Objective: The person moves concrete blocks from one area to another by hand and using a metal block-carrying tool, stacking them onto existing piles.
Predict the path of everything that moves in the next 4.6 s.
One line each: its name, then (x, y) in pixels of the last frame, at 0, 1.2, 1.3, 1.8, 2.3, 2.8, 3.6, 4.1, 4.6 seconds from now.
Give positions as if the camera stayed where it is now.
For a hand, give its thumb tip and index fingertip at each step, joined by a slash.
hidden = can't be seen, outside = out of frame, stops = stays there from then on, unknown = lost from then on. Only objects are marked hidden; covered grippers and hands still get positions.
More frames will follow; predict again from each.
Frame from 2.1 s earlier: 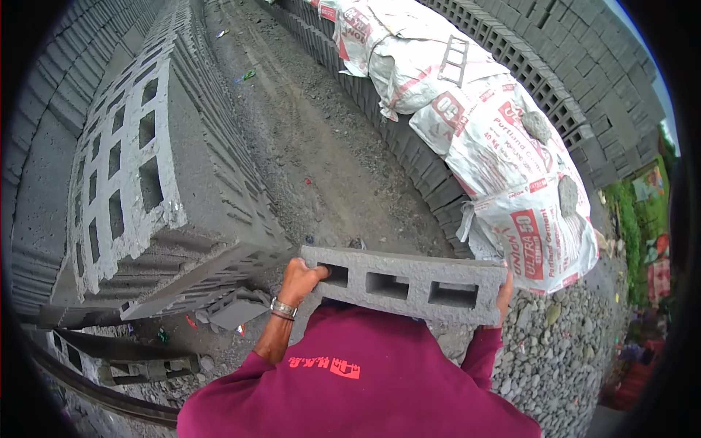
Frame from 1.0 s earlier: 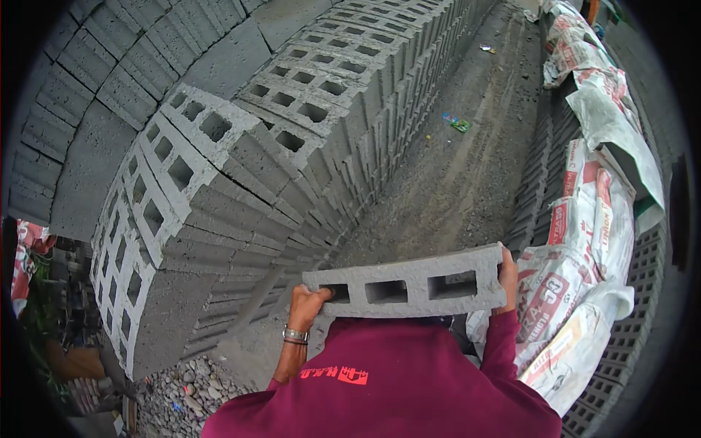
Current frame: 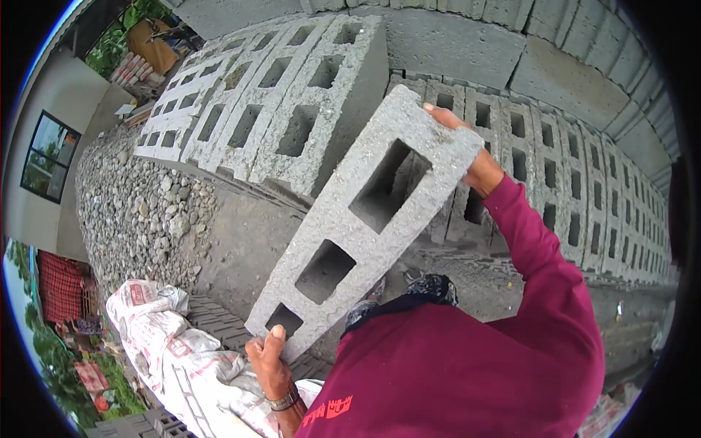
gray three-hole concrete block: (356, 228) (367, 168) (368, 165) (374, 116) (385, 92) (376, 98) (376, 98) hidden hidden
left hand: (278, 331)/(269, 348) (380, 318)/(283, 287) (384, 313)/(285, 283) (396, 254)/(298, 253) (424, 239)/(329, 240) (342, 266)/(287, 252) (263, 304)/(268, 302) (191, 273)/(197, 276) (168, 229)/(173, 233)
right hand: (438, 106)/(415, 118) (448, 61)/(421, 66) (446, 60)/(420, 61) (435, 35)/(415, 38) (436, 23)/(415, 27) (477, 42)/(457, 50) (258, 269)/(264, 259) (181, 231)/(188, 229) (225, 188)/(231, 187)

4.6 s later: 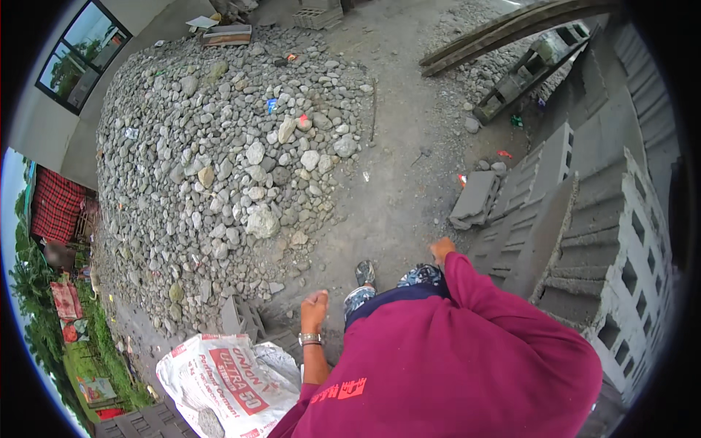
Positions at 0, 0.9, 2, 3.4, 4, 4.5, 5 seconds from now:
left hand: (326, 293)/(325, 293) (340, 143)/(339, 151) (382, 14)/(381, 17) outside outside stops
right hand: (427, 248)/(431, 247) (452, 100)/(452, 106) (456, 21)/(457, 24) outside outside outside outside

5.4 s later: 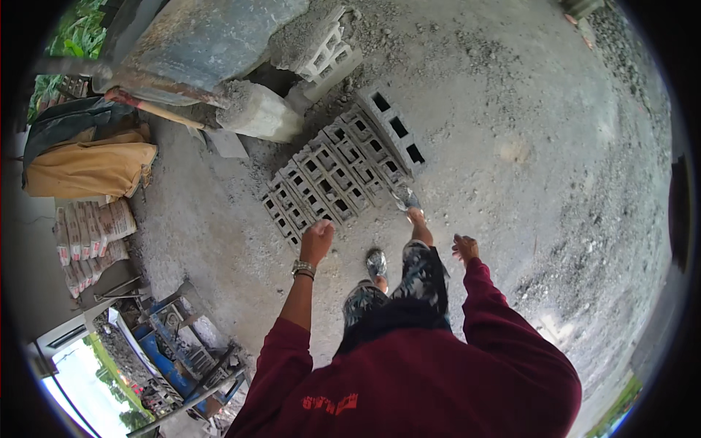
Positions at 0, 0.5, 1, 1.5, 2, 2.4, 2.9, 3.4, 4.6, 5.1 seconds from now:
gray three-hole concrete block: (393, 128) (395, 132) (396, 140) (383, 210) (345, 356) (288, 414) outside outside outside outside
left hand: (332, 224)/(327, 219) (376, 101)/(358, 85) (372, 100)/(361, 96) (337, 227)/(328, 232) (335, 399)/(343, 402) outside outside outside outside outside
right hand: (456, 234)/(454, 241) (438, 176)/(421, 181) (434, 174)/(422, 170) (444, 180)/(427, 190) (325, 267)/(328, 282) (232, 371)/(243, 375) (236, 420)/(244, 422) outside outside outside

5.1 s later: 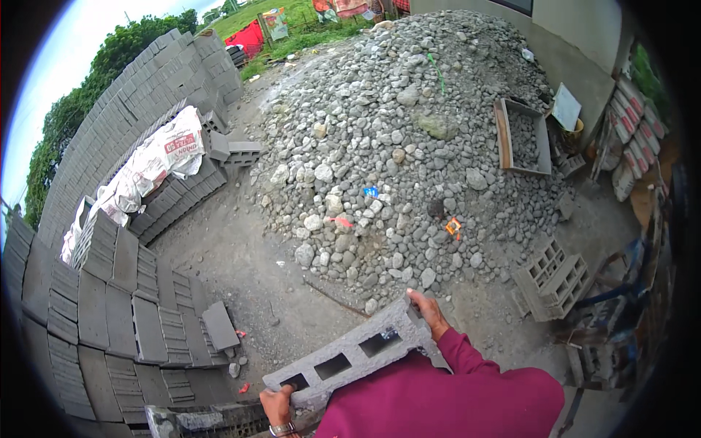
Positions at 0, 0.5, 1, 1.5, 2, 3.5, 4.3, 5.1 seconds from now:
gray three-hole concrete block: (348, 356) (248, 262) (201, 208) (170, 192) (155, 188) (100, 252) (85, 241) (73, 273)
left hand: (289, 388)/(284, 392) (220, 291)/(211, 299) (180, 238)/(175, 243) (157, 219)/(155, 227) (145, 211)/(144, 217) (109, 251)/(111, 247) (96, 227)/(96, 226) (73, 251)/(74, 248)
right hand: (412, 291)/(405, 302) (299, 216)/(300, 229) (238, 171)/(240, 181) (198, 157)/(197, 162) (176, 156)/(177, 160) (93, 261)/(95, 262) (77, 266)/(79, 265) (73, 312)/(77, 311)

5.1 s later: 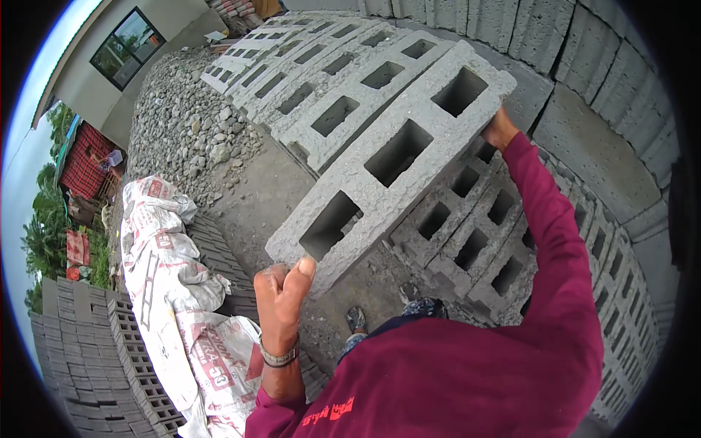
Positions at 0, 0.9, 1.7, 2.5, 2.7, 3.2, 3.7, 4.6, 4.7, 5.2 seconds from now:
gray three-hole concrete block: (394, 159) (391, 152) (391, 150) (416, 117) (416, 108) (416, 108) (416, 108) hidden hidden hidden
left hand: (303, 268)/(290, 295) (350, 275)/(295, 226) (350, 281)/(330, 251) (387, 223)/(318, 191) (337, 241)/(305, 199) (266, 297)/(267, 294) (248, 256)/(249, 257) (209, 166)/(211, 169) (209, 157)/(212, 160) (217, 141)/(218, 144)
right hand: (483, 86)/(465, 91) (508, 84)/(495, 75) (418, 113)/(444, 105) (434, 83)/(461, 84) (447, 60)/(466, 59) (377, 150)/(386, 125) (486, 202)/(496, 199) (322, 242)/(327, 250) (307, 233)/(311, 239) (269, 146)/(273, 150)

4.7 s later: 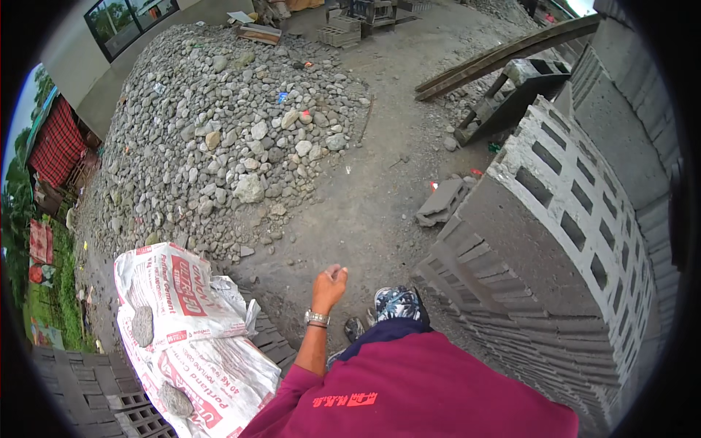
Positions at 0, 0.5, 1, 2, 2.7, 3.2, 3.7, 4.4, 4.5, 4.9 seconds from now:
left hand: (346, 271)/(338, 268) (299, 201)/(296, 202) (295, 177)/(295, 182) (365, 57)/(364, 62) (388, 19)/(386, 22) (408, 11)/(407, 13) (412, 12)/(411, 13) outside/(423, 1) outside/(422, 1) outside
right hand: (456, 353)/(454, 356) (390, 229)/(393, 235) (408, 136)/(414, 133) (438, 58)/(438, 62) (438, 39)/(439, 42) (452, 28)/(451, 31) (450, 14)/(450, 16) (456, 14)/(456, 16) (456, 14)/(457, 16) outside

